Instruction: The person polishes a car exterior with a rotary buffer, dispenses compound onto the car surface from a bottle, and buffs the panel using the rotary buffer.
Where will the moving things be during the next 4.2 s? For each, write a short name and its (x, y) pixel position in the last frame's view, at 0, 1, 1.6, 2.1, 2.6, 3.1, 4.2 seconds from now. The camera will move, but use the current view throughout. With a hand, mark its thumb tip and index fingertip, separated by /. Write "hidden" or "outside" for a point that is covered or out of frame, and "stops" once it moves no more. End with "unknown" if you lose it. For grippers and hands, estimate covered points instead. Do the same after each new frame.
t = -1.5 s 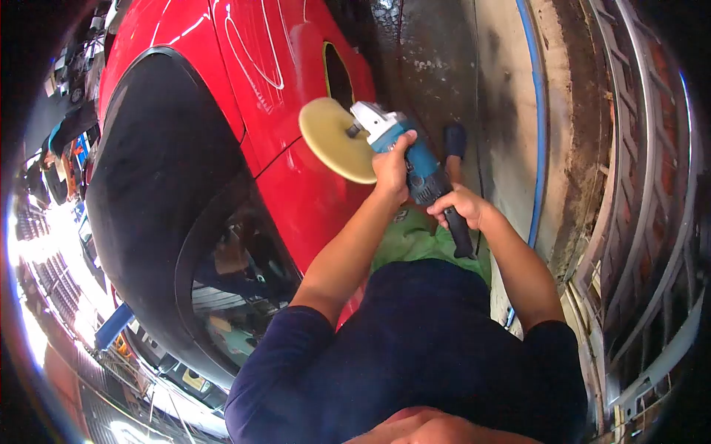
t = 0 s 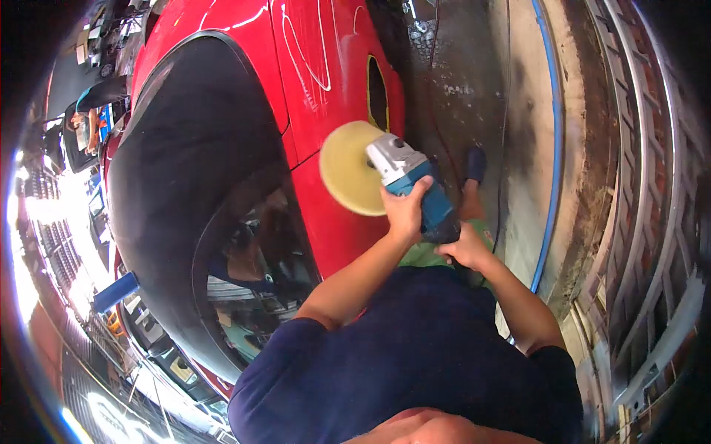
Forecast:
blue rotary buffer with yellow pad: (403, 174) (378, 164) (409, 153) (420, 112) (417, 144) (366, 190) (427, 166)
left hand: (427, 179)/(400, 173) (401, 171)/(375, 164) (427, 162)/(418, 158) (440, 114)/(432, 116) (438, 145)/(425, 143) (389, 195)/(381, 182) (445, 168)/(440, 176)
right hand: (436, 251)/(440, 238) (420, 239)/(424, 221) (436, 234)/(439, 223) (445, 187)/(450, 187) (443, 220)/(446, 216) (425, 253)/(423, 227) (442, 230)/(447, 232)

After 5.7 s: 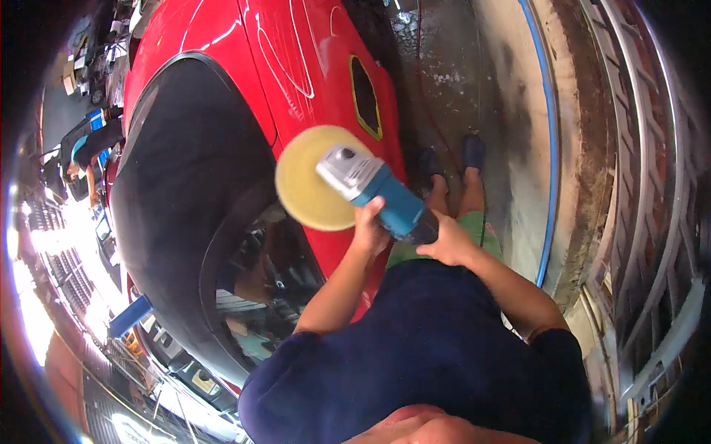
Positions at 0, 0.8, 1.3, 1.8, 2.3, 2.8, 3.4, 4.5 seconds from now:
blue rotary buffer with yellow pad: (366, 184) (380, 161) (387, 150) (345, 64) outside (359, 51) (375, 39) (374, 84)
left hand: (381, 199)/(385, 177) (396, 174)/(387, 156) (398, 153)/(369, 143) (362, 54)/(332, 63) outside (381, 48)/(343, 56) (400, 34)/(364, 37) (404, 82)/(382, 76)
right hand: (419, 247)/(424, 222) (419, 221)/(422, 191) (429, 198)/(435, 166) (406, 111)/(409, 81) (381, 49)/(384, 42) (395, 123)/(400, 113) (408, 105)/(409, 98) (413, 155)/(415, 148)

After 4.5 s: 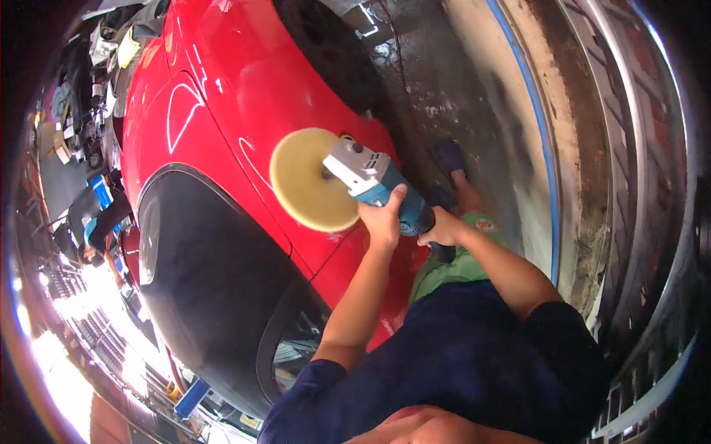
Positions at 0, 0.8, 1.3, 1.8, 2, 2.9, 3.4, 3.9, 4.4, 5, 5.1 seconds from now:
blue rotary buffer with yellow pad: (371, 181) (404, 134) (394, 131) (390, 117) (402, 138) (410, 143) (406, 139) (405, 144) (391, 118) (409, 218) (414, 226)
left hand: (401, 183)/(377, 173) (427, 132)/(419, 146) (418, 131)/(405, 138) (410, 121)/(396, 130) (422, 145)/(408, 157) (429, 144)/(424, 153) (421, 149)/(409, 148) (422, 150)/(405, 142) (411, 124)/(392, 118) (431, 224)/(406, 216) (433, 230)/(408, 225)
right hand: (420, 242)/(421, 234) (441, 186)/(445, 188) (431, 196)/(435, 196) (413, 175)/(416, 176) (419, 190)/(422, 193) (437, 195)/(439, 195) (416, 196)/(419, 187) (413, 193)/(418, 181) (410, 174)/(415, 157) (437, 262)/(435, 242) (439, 269)/(437, 251)

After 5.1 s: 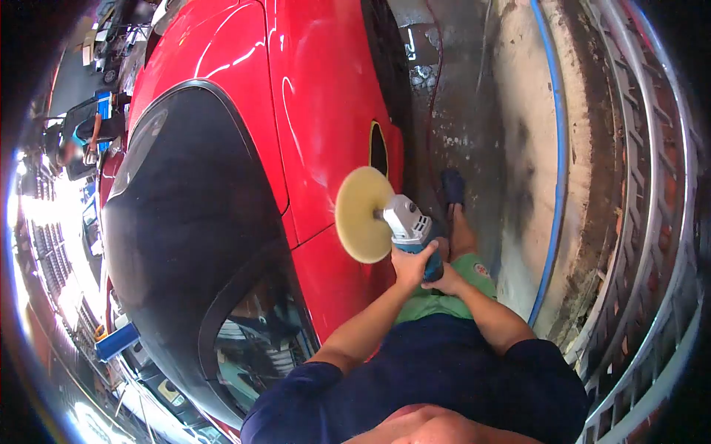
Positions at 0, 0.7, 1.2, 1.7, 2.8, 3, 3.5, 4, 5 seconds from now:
blue rotary buffer with yellow pad: (411, 232) (383, 48) (323, 120) (362, 231) (327, 201) (347, 252) (296, 108) (267, 22) (327, 180)
left hand: (432, 239)/(407, 228) (407, 54)/(374, 62) (347, 121)/(338, 114) (379, 242)/(364, 223) (339, 205)/(352, 183) (363, 262)/(371, 235) (290, 101)/(327, 92) (260, 9)/(297, 18) (334, 176)/(353, 160)
right hand: (421, 283)/(423, 266) (412, 134)/(417, 131) (403, 192)/(410, 168) (431, 269)/(439, 240) (401, 272)/(421, 200) (423, 306)/(434, 243) (384, 165)/(401, 88) (339, 51)/outside (421, 230)/(427, 159)

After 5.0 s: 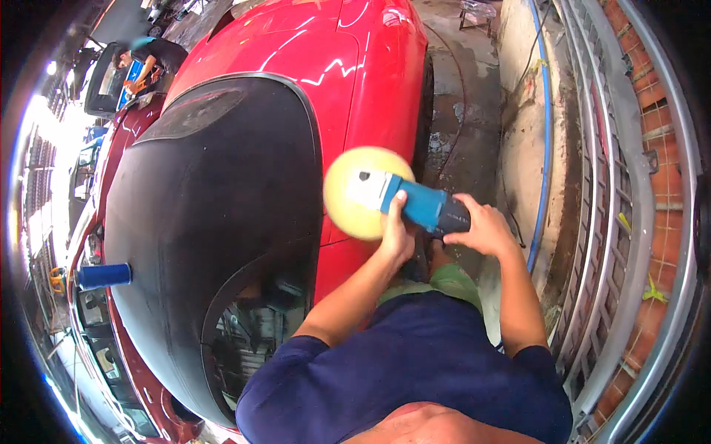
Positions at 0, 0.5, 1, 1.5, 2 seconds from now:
blue rotary buffer with yellow pad: (389, 194) (390, 96) (385, 220) (380, 272) (397, 215)
left hand: (398, 192)/(404, 187) (406, 98)/(396, 98) (399, 219)/(380, 214) (396, 275)/(384, 264) (415, 218)/(405, 210)
right hand: (446, 240)/(457, 198) (429, 170)/(438, 132) (421, 267)/(432, 227) (401, 302)/(404, 266) (418, 246)/(422, 212)

